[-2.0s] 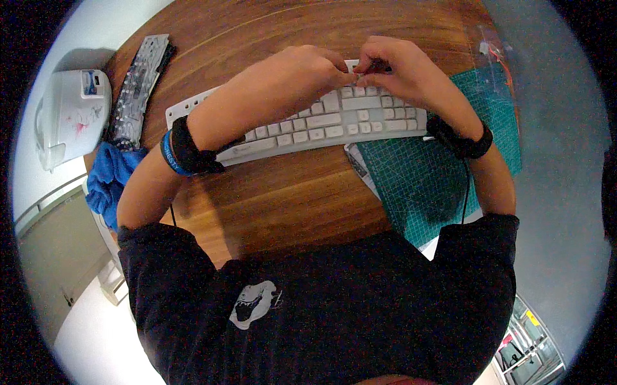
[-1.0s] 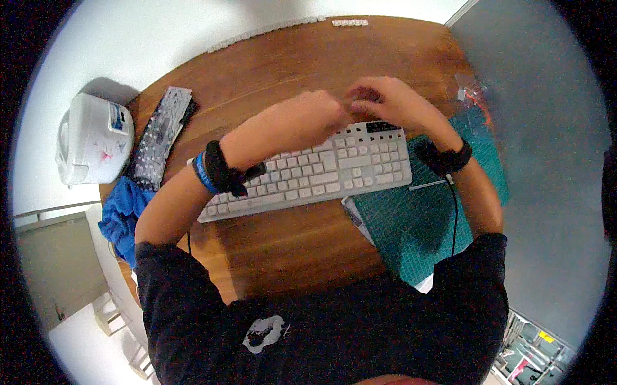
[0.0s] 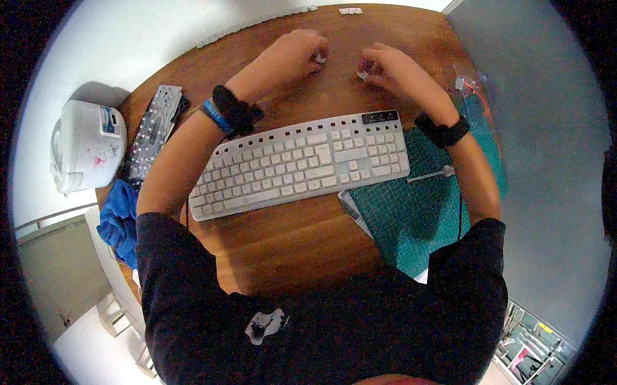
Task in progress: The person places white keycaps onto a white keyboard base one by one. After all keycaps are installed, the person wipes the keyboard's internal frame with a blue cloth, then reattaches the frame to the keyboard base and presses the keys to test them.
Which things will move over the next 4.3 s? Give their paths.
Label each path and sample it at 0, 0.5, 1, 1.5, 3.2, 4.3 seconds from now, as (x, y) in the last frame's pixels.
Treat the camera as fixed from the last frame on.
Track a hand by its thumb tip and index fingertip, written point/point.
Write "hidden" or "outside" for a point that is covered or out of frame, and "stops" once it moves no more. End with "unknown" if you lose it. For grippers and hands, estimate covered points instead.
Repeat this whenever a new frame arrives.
white keycap: (320, 59) (342, 115) (345, 128) (340, 139) (349, 141) (345, 137)
white keycap: (362, 74) (372, 108) (374, 117) (365, 126) (366, 138) (362, 136)
left hand: (318, 61)/(321, 55) (343, 123)/(351, 109) (340, 143)/(349, 127) (340, 145)/(348, 129) stops
right hand: (366, 72)/(364, 63) (374, 105)/(371, 97) (378, 118)/(375, 110) (374, 124)/(366, 116) (373, 140)/(368, 124) (372, 141)/(364, 127)

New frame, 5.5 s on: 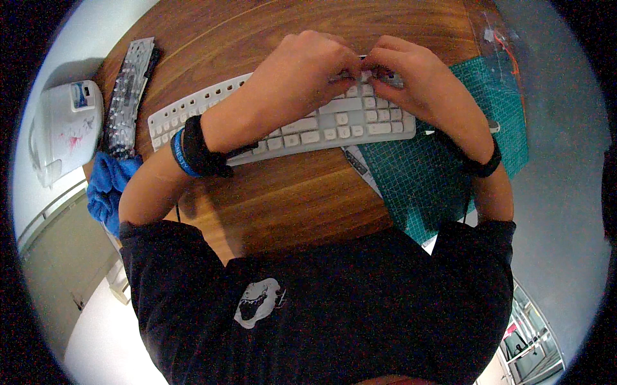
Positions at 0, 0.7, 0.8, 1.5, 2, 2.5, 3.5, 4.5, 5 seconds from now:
white keycap: hidden hidden hidden hidden hidden hidden outside (374, 69) (378, 71)
white keycap: hidden hidden hidden hidden hidden hidden outside (393, 68) (391, 75)
left hand: (351, 81)/(351, 73) (348, 82)/(348, 73) (349, 83)/(349, 74) (355, 72)/(353, 64) (364, 74)/(356, 60) (357, 70)/(353, 63) outside (370, 67)/(373, 59) (379, 81)/(388, 72)
right hand: (374, 84)/(369, 66) (375, 82)/(369, 67) (375, 80)/(368, 67) (376, 73)/(362, 67) (379, 73)/(368, 66) (378, 75)/(365, 68) outside (397, 74)/(386, 59) (394, 85)/(386, 68)

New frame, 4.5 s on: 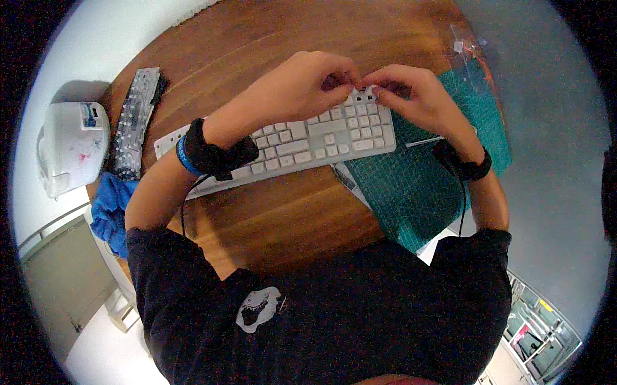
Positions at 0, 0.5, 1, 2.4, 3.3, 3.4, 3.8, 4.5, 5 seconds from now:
white keycap: (371, 90) (370, 96) (369, 95) (366, 103) stops
left hand: (350, 91)/(353, 84) (359, 103)/(367, 94) (351, 105)/(360, 89) (348, 112)/(348, 105) (341, 110)/(346, 103) (341, 109)/(346, 104) (342, 108)/(346, 103) (344, 113)/(348, 103) (332, 120)/(337, 113)
right hand: (375, 95)/(365, 83) (374, 105)/(366, 91) (373, 103)/(367, 85) (375, 107)/(373, 95) (372, 106)/(371, 94) (373, 105)/(371, 93) (368, 104)/(368, 94) (372, 104)/(369, 98) (363, 106)/(364, 99)

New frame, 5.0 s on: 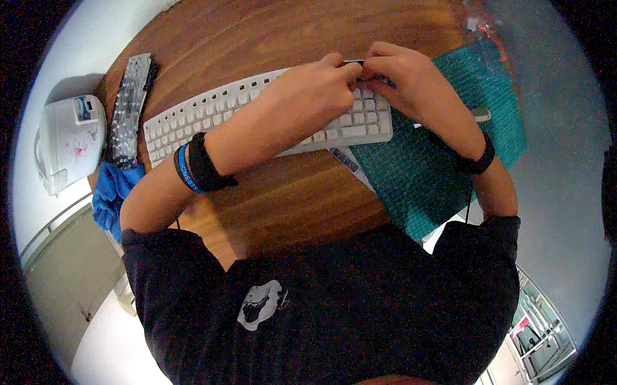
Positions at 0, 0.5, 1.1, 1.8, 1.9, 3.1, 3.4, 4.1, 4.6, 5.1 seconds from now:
white keycap: hidden outside outside (385, 77) (384, 78) (379, 78) (385, 74) (379, 77) stops
left hand: (332, 97)/(338, 89) outside outside (327, 111)/(365, 84) (327, 112)/(365, 84) (324, 111)/(363, 82) (325, 110)/(362, 81) (323, 105)/(362, 80) (334, 104)/(377, 76) (330, 116)/(365, 82)
right hand: (366, 82)/(367, 74) outside outside (393, 84)/(389, 70) (390, 85)/(388, 71) (389, 87)/(384, 73) (389, 80)/(383, 66) (387, 83)/(386, 69) (385, 81)/(388, 72) (387, 80)/(383, 68)

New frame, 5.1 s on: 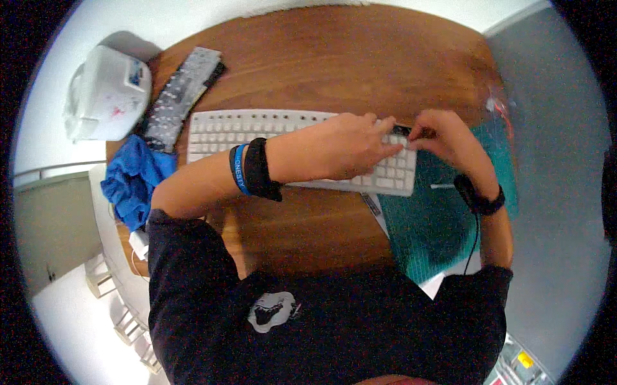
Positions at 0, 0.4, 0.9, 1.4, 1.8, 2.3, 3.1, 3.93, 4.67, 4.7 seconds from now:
white keyboard: (304, 149) (302, 146) (326, 129) stops
white keycap: hidden (238, 19) (243, 19) (235, 65) (231, 108) (238, 111) stops
white keycap: hidden (246, 16) (246, 16) (250, 25) (268, 61) (281, 76) (268, 101) (259, 107) (253, 107) (253, 107)
left hand: (366, 165)/(400, 143) (263, 54)/(269, 32) (245, 34)/(244, 29) (239, 66)/(246, 54) (238, 111)/(243, 101) (239, 115)/(244, 101) (236, 117)/(246, 106) (237, 112)/(242, 103) stops
right hand: (415, 144)/(414, 134) (405, 154)/(385, 124) (310, 60)/(300, 41) (263, 31)/(256, 25) (276, 63)/(270, 55) (286, 77)/(281, 71) (278, 106)/(271, 95) (267, 110)/(262, 96) (266, 105)/(257, 97) (266, 104)/(258, 96)

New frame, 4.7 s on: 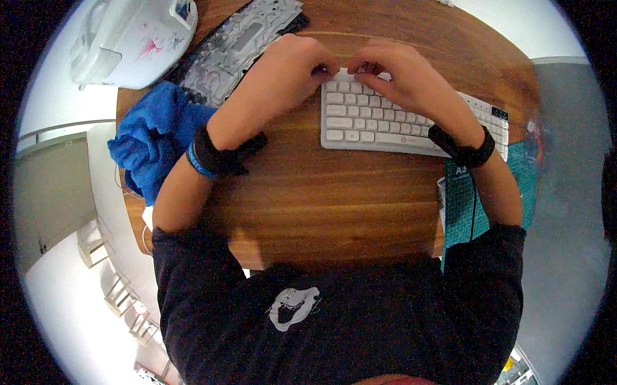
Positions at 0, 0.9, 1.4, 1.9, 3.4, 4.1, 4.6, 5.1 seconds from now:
white keycap: outside outside outside outside (370, 78) stops
white keycap: outside outside outside outside (389, 82) (382, 79) stops
left hand: (326, 74)/(330, 69) (329, 69)/(330, 70) (333, 46)/(342, 39) outside (357, 84)/(366, 68) (360, 80)/(363, 72) (365, 77)/(363, 74) (358, 74)/(353, 75)
right hand: (361, 76)/(354, 64) (360, 69)/(356, 68) (368, 42)/(354, 24) outside (393, 87)/(384, 72) (386, 84)/(380, 69) (385, 81)/(381, 68) (383, 75)/(377, 69)

